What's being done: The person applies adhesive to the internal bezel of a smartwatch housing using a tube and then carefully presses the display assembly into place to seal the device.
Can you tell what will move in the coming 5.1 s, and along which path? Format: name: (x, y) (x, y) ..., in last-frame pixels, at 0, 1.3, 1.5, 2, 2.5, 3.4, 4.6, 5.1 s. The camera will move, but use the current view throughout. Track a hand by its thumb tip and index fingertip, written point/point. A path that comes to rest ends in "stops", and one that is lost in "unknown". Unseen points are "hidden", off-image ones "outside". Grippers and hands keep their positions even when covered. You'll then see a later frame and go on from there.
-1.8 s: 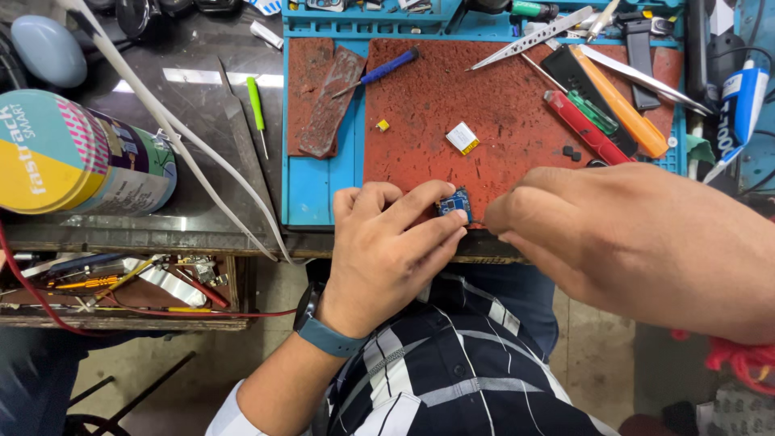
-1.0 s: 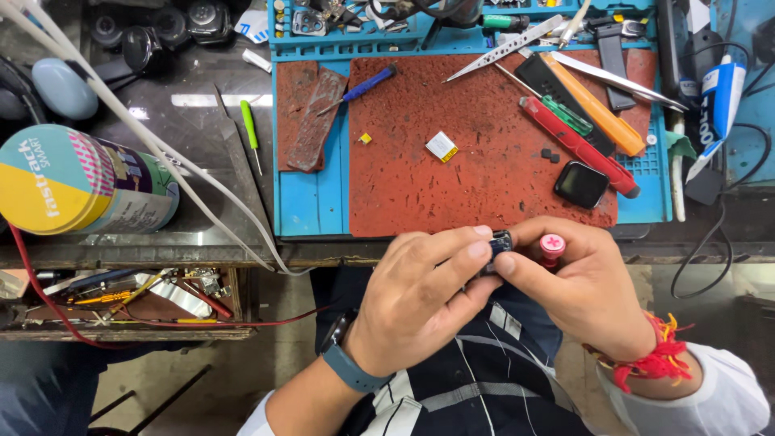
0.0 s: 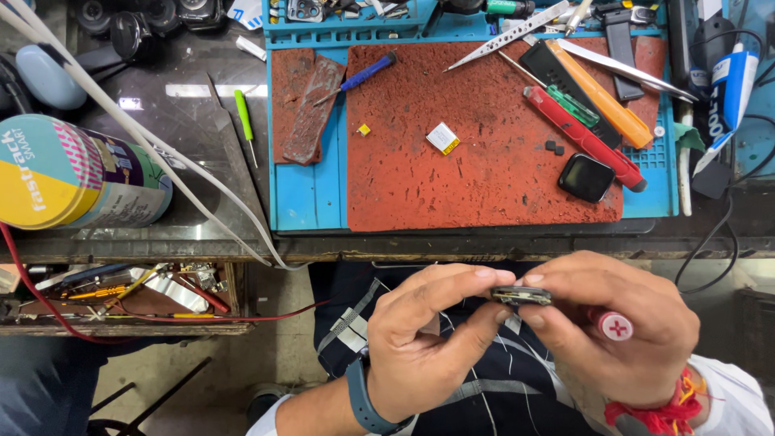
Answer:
smartwatch back with blue circuit board: (521, 296) (530, 307) (530, 311) (525, 316) (522, 276) (469, 247) (462, 238) (472, 216)
pink-red metal precision screwdriver: (609, 323) (614, 332) (612, 340) (605, 347) (604, 285) (541, 249) (520, 117) (520, 117)
left hand: (503, 314)/(494, 273) (504, 319)/(500, 285) (501, 320)/(497, 290) (491, 317)/(495, 291) (497, 313)/(490, 257) (469, 279)/(456, 224) (458, 268)/(450, 203) (478, 246)/(464, 181)
right hand: (530, 305)/(541, 275) (536, 318)/(547, 284) (536, 325)/(543, 284) (530, 328)/(538, 288) (537, 287)/(535, 270) (507, 263)/(493, 235) (577, 215)/(583, 164) (592, 188)/(584, 139)

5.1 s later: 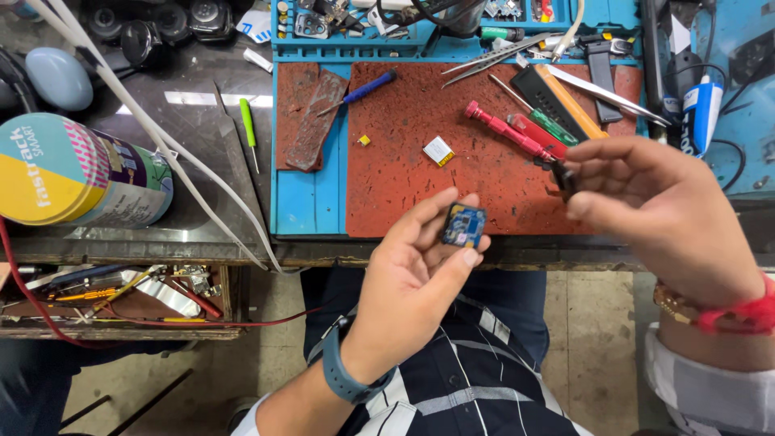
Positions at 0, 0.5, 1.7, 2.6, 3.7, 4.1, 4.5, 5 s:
smartwatch back with blue circuit board: (464, 226) (489, 206) (475, 190) (479, 232) (440, 212) stops
black smartwatch display housing: (564, 182) (558, 193) (509, 216) (498, 260) (458, 239) (456, 245) stops
black smartphone: (653, 61) (653, 61) (653, 61) (653, 61) (653, 61) (641, 63) (634, 28) (643, 36)
left hand: (469, 256)/(456, 193) (498, 240)/(488, 172) (473, 198)/(474, 155) (464, 243)/(482, 190) (439, 236)/(434, 191) (440, 238)/(437, 194) stops
right hand: (577, 202)/(569, 157) (573, 206)/(547, 159) (514, 224)/(527, 207) (509, 268)/(517, 247) (510, 262)/(535, 180) (617, 43)/(687, 11) (586, 51)/outside (655, 12)/outside

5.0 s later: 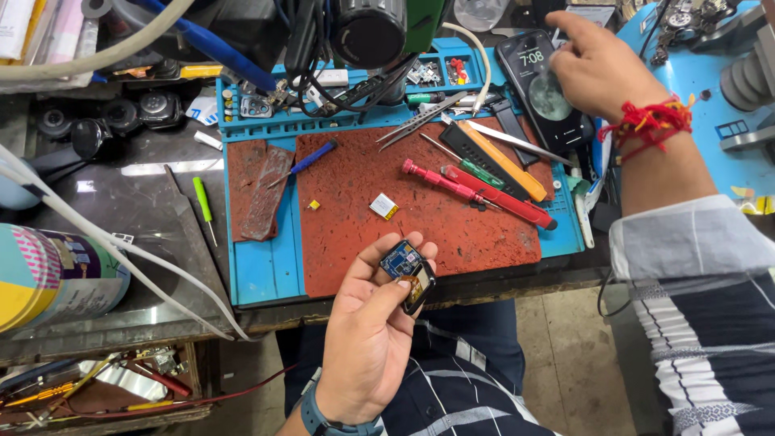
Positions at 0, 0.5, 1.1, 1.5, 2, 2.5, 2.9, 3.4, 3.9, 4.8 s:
smartwatch back with blue circuit board: (401, 260) (398, 260) (396, 258) (399, 257) (400, 256) (423, 248) (429, 250) (439, 256) (442, 259) (447, 272)
black smartwatch display housing: (418, 289) (415, 287) (414, 287) (416, 286) (420, 283) (451, 273) (460, 269) (466, 274) (467, 279) (473, 290)
left hand: (402, 280)/(395, 242) (399, 278)/(392, 240) (397, 279)/(391, 240) (400, 278)/(391, 239) (401, 276)/(392, 234) (428, 270)/(412, 226) (431, 276)/(418, 222) (448, 280)/(433, 242) (450, 278)/(452, 227) (454, 285)/(451, 240)
right hand: (561, 59)/(554, 18) (617, 65)/(598, 47) (569, 95)/(535, 67) (575, 83)/(549, 53) (564, 108)/(550, 81) (438, 306)/(460, 236) (456, 295)/(470, 233) (460, 299)/(477, 237) (456, 303)/(477, 241) (458, 311)/(488, 255)

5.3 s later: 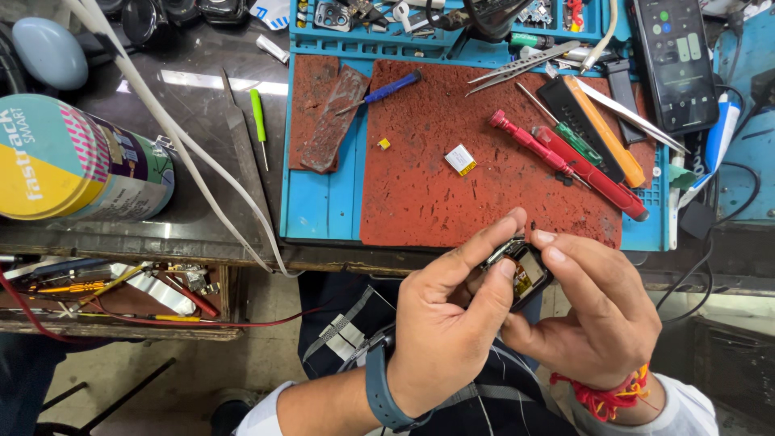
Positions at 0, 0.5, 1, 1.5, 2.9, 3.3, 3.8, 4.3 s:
smartwatch back with blue circuit board: (503, 252) (509, 262) (510, 265) (513, 266) (520, 275) (516, 280) (513, 278) (503, 263)
black smartwatch display housing: (528, 276) (531, 281) (534, 289) (540, 299) (543, 302) (544, 304) (535, 303) (515, 266)
left hand: (507, 273)/(515, 222) (513, 280)/(521, 233) (513, 284)/(522, 241) (514, 291)/(526, 243) (522, 297)/(533, 255) (531, 302)/(531, 250) (517, 294)/(526, 253) (482, 292)/(491, 227)
right hand: (495, 291)/(553, 243) (500, 288)/(556, 249) (497, 305)/(559, 256) (503, 317)/(568, 266) (508, 328)/(574, 272) (510, 321)/(575, 273) (503, 323)/(565, 271) (489, 280)/(532, 226)

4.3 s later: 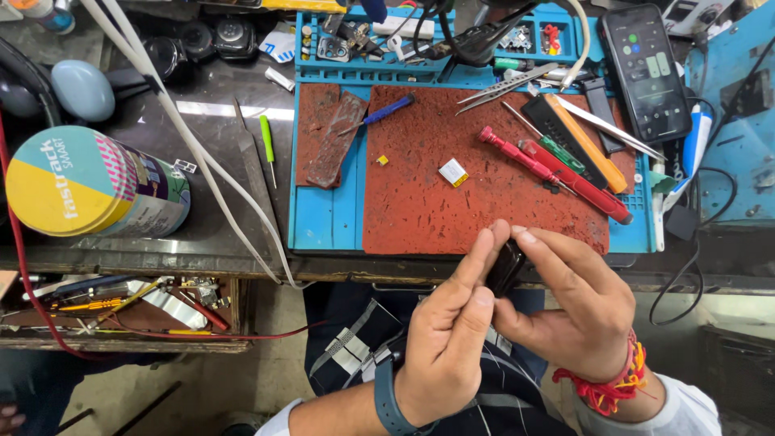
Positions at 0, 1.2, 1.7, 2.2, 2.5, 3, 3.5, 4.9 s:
smartwatch back with blue circuit board: (499, 266) (458, 218) (473, 225) stops
black smartwatch display housing: (510, 268) (468, 221) (479, 229) stops
blue and white adhesive tube: (695, 145) (695, 145) (745, 163) (548, 345) (552, 360) (601, 299) (606, 262) (576, 246)
left hand: (482, 297)/(487, 234) (456, 258)/(471, 219) (455, 296)/(461, 274) (530, 391)/(531, 330) (523, 403)/(526, 349) (472, 267)/(477, 203) (463, 249)/(464, 196) (465, 253)/(465, 193)
right hand: (489, 286)/(526, 232) (648, 182)/(692, 169) (755, 200)/(759, 181) (588, 325)/(547, 291) (609, 359)/(534, 318) (619, 318)/(604, 276) (616, 280)/(619, 240) (579, 265)/(598, 229)

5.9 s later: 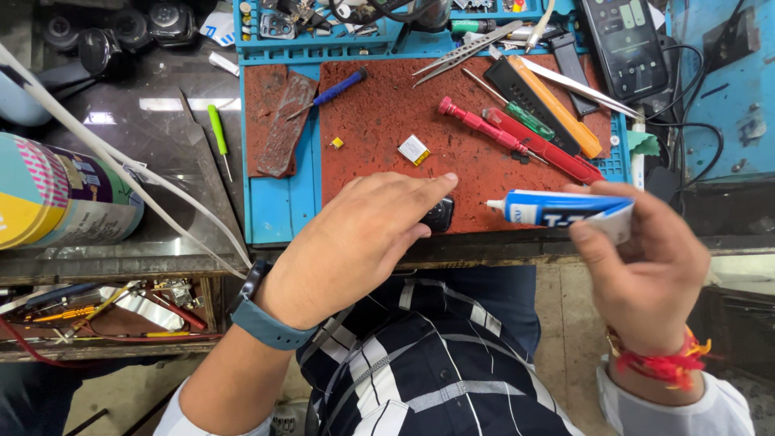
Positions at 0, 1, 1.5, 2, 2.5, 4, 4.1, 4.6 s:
blue and white adhesive tube: (563, 212) (522, 227) (525, 217) (529, 214) (610, 196) (525, 215) (533, 203) (602, 203)
left hand: (424, 234)/(450, 178) (422, 236)/(447, 166) (423, 238)/(449, 169) (420, 237)/(450, 172) (453, 238)/(422, 158) (428, 242)/(440, 150) (429, 240)/(443, 148) (447, 247)/(445, 152)
right hand: (579, 225)/(594, 187) (536, 239)/(549, 196) (538, 228)/(553, 186) (543, 220)/(560, 175) (633, 200)/(641, 172) (535, 218)/(549, 174) (546, 211)/(565, 169) (621, 208)/(643, 173)

